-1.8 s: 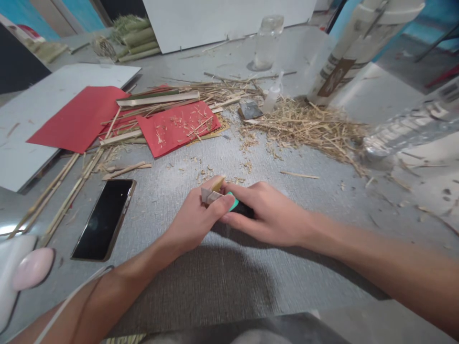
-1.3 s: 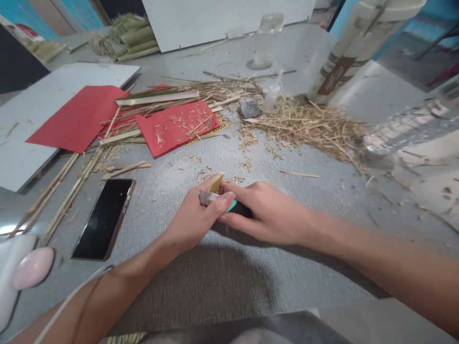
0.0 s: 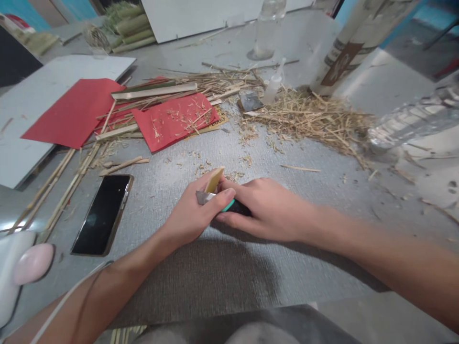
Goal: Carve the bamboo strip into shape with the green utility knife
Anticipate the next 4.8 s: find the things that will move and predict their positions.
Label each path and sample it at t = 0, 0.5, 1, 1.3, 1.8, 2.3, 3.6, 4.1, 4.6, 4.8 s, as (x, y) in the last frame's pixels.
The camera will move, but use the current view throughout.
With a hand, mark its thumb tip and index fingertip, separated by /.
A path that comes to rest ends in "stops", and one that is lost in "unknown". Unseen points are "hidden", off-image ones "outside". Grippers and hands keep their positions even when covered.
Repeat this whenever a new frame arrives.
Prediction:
left hand: (235, 189)/(225, 197) (235, 189)/(227, 196) (235, 190)/(226, 198) (235, 189)/(227, 195) (235, 188)/(225, 195) (236, 188)/(225, 197) (233, 195)/(221, 199) (244, 190)/(222, 198) stops

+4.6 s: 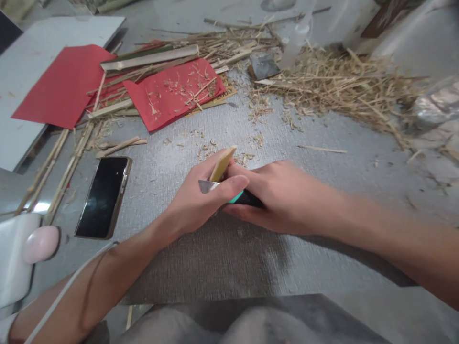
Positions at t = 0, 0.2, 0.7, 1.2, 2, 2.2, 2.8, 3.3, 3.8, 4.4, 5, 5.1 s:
green and black utility knife: (238, 196) (238, 196) (238, 196) (238, 196) (239, 196) (238, 197) (238, 196) (239, 196) (239, 196) (239, 197) (237, 186) (236, 184)
left hand: (260, 173)/(233, 181) (258, 173)/(232, 183) (251, 174)/(232, 182) (249, 173)/(233, 182) (248, 174)/(233, 182) (247, 174)/(234, 182) (246, 172)/(231, 182) (246, 172)/(232, 183) (247, 173)/(232, 183) (247, 172)/(232, 183) (255, 180)/(233, 181) (254, 178)/(233, 178)

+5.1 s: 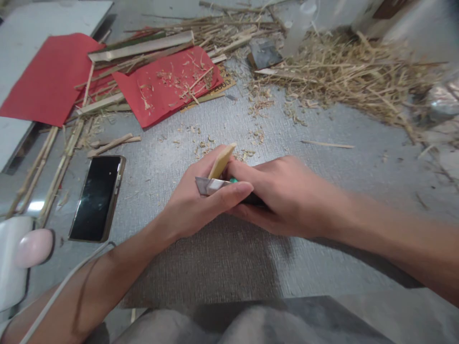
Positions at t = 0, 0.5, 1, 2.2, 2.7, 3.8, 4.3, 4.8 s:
green and black utility knife: (236, 183) (239, 177) (241, 184) (242, 176) (239, 182) (250, 231) (246, 179) (243, 184)
short carved bamboo strip: (221, 163) (221, 157) (221, 155) (222, 148) (223, 153) (231, 210) (224, 157) (221, 161)
left hand: (256, 179)/(233, 178) (252, 173)/(229, 178) (250, 164)/(224, 178) (252, 170)/(225, 176) (264, 198)/(227, 176) (275, 273)/(237, 218) (245, 175)/(234, 178) (258, 196)/(227, 184)
right hand: (226, 200)/(222, 180) (226, 195)/(220, 171) (227, 192)/(228, 170) (222, 192)/(226, 170) (223, 194)/(228, 173) (236, 247)/(245, 224) (229, 201)/(236, 179) (227, 204)/(229, 184)

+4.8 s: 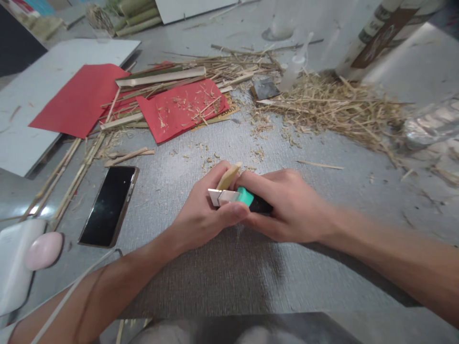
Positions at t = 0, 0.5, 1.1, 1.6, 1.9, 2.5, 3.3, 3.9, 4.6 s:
green and black utility knife: (245, 198) (248, 207) (249, 209) (262, 215) (266, 191) (264, 196) (260, 208) (250, 207) (248, 209)
short carved bamboo strip: (228, 178) (233, 187) (234, 190) (236, 185) (238, 189) (240, 202) (233, 193) stops
left hand: (259, 207)/(231, 197) (245, 238)/(236, 201) (234, 248)/(234, 202) (240, 196)/(235, 209) (248, 193)/(240, 209) (259, 221)/(245, 207) (244, 200)/(250, 204) (252, 204)/(234, 209) (256, 206)/(230, 210)
right hand: (231, 215)/(233, 197) (233, 234)/(230, 204) (242, 241)/(229, 208) (273, 231)/(248, 220) (267, 192)/(260, 202) (270, 202)/(254, 203) (266, 221)/(252, 212) (247, 223)/(252, 212) (244, 224)/(251, 211)

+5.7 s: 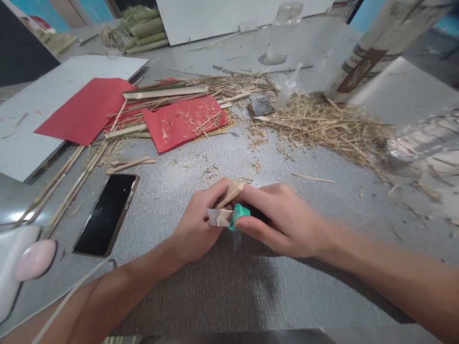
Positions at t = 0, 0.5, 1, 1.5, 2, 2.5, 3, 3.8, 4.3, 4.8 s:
short carved bamboo strip: (229, 195) (230, 193) (228, 191) (229, 192) (229, 192) (228, 188) stops
left hand: (248, 205)/(224, 213) (245, 202)/(226, 212) (240, 204)/(227, 210) (240, 203)/(229, 211) (241, 203)/(230, 211) (237, 209)/(231, 210) (237, 208)/(232, 209) (232, 209)/(234, 208) (236, 204)/(239, 204) (236, 201)/(235, 204)
right hand: (231, 226)/(233, 214) (230, 221)/(232, 213) (227, 216)/(226, 206) (228, 218)/(228, 210) (228, 217)/(228, 208) (226, 214)/(231, 210) (227, 212)/(232, 209) (226, 213)/(230, 208) stops

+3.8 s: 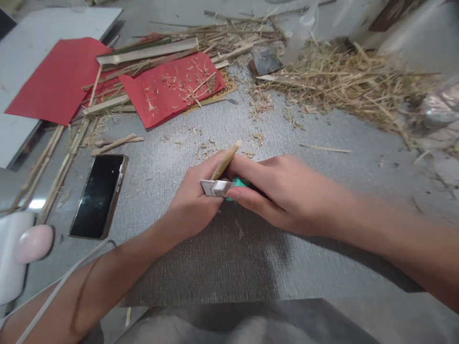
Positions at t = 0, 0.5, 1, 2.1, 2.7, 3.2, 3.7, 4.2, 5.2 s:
green and black utility knife: (237, 185) (238, 185) (238, 185) (238, 186) (237, 186) (240, 185) (243, 180) (246, 175) (247, 176)
short carved bamboo strip: (225, 161) (226, 159) (226, 160) (226, 162) (225, 162) (226, 164) (228, 162) (224, 157) (204, 162)
left hand: (231, 186)/(232, 185) (235, 181)/(238, 181) (235, 178)/(234, 181) (234, 184)/(227, 188) (238, 183)/(226, 189) (243, 175)/(229, 188) (242, 175)/(237, 186) (240, 175)/(240, 184) (232, 160)/(228, 169)
right hand: (223, 191)/(229, 185) (224, 191)/(226, 183) (224, 193)/(228, 184) (224, 192)/(231, 186) (224, 191)/(229, 186) (222, 189)/(231, 185) (228, 187)/(235, 183) (231, 184)/(235, 177) (234, 182)/(244, 183)

